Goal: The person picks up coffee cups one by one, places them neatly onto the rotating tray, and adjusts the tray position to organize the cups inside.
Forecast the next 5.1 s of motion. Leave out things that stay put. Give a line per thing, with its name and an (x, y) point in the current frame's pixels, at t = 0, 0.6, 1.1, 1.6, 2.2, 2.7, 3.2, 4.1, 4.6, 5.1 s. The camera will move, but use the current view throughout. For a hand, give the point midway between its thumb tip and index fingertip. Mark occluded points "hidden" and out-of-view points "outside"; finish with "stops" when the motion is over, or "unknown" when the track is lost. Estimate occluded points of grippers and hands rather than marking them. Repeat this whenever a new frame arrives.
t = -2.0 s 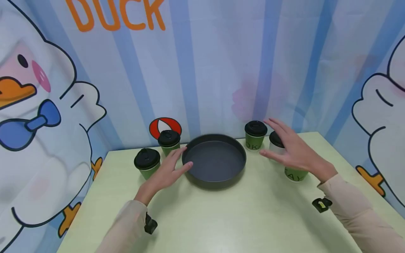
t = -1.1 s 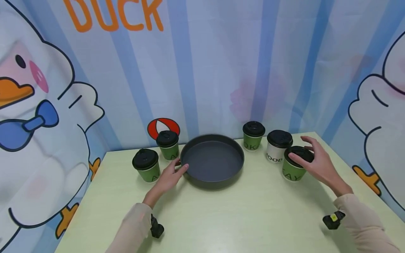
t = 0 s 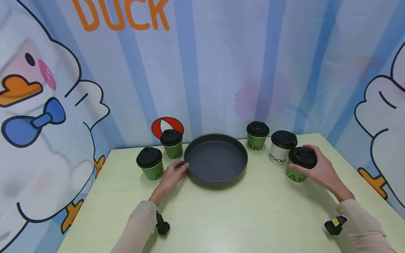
green coffee cup with black lid: (300, 164) (300, 164) (301, 159) (289, 149) (256, 144) (233, 152) (216, 161) (209, 165) stops
right hand: (290, 153) (290, 153) (291, 148) (280, 139) (249, 135) (226, 142) (210, 150) (203, 157) (234, 146) (242, 156)

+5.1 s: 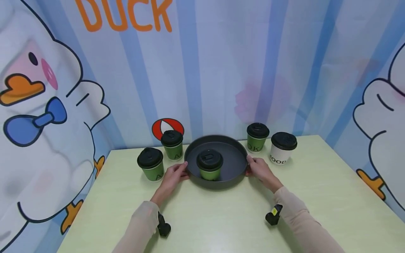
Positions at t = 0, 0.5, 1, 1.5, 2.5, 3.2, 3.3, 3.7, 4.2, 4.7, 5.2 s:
green coffee cup with black lid: (209, 165) (205, 164) (202, 163) (198, 161) (195, 157) stops
right hand: (242, 157) (241, 163) (240, 160) (240, 166) (240, 163) (250, 136) (252, 132) (261, 130) (274, 133) (273, 137) (274, 138)

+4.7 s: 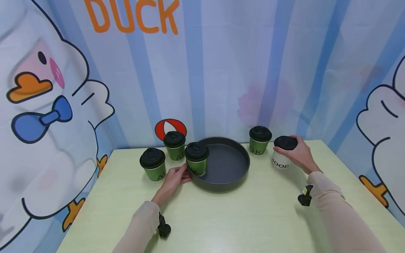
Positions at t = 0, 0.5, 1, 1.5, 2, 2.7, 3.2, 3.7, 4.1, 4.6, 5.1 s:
white coffee cup with black lid: (283, 153) (284, 153) (282, 153) (270, 145) (242, 150) (223, 163) (220, 166) stops
right hand: (276, 140) (276, 141) (274, 140) (262, 134) (235, 140) (217, 152) (213, 157) (211, 159) (213, 156) (244, 147) (243, 159)

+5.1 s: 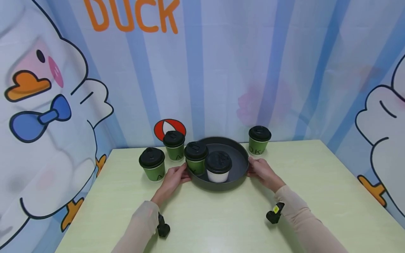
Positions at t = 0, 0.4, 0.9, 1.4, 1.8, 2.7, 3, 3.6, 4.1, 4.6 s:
green coffee cup with black lid: (196, 158) (196, 157) (196, 156) (195, 154) (195, 154) (196, 149) (196, 148) stops
white coffee cup with black lid: (218, 167) (217, 167) (216, 166) (213, 166) (211, 166) (206, 164) (204, 164) stops

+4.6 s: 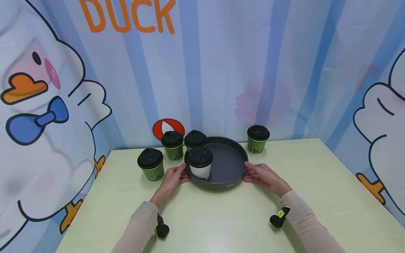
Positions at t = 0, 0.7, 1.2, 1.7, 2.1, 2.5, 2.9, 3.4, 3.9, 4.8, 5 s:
green coffee cup with black lid: (151, 164) (151, 164) (151, 164) (151, 164) (153, 164) (154, 164) (156, 162) (169, 139) (219, 141) (233, 162) (232, 162)
left hand: (187, 164) (186, 169) (176, 160) (160, 150) (157, 153) (158, 155) (160, 152) (175, 132) (219, 134) (234, 153) (233, 154)

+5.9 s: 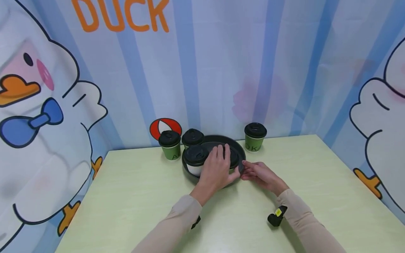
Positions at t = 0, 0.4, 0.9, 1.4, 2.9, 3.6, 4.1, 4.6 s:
green coffee cup with black lid: (193, 143) (193, 143) (193, 143) (193, 143) (198, 140) (204, 137) (212, 137) (216, 137)
white coffee cup with black lid: (196, 160) (196, 160) (196, 160) (196, 160) (192, 157) (190, 150) (192, 145) (195, 141)
green coffee cup with black lid: (228, 162) (227, 162) (226, 163) (226, 163) (218, 165) (208, 165) (199, 163) (196, 161)
left hand: (230, 154) (230, 154) (224, 149) (175, 146) (184, 162) stops

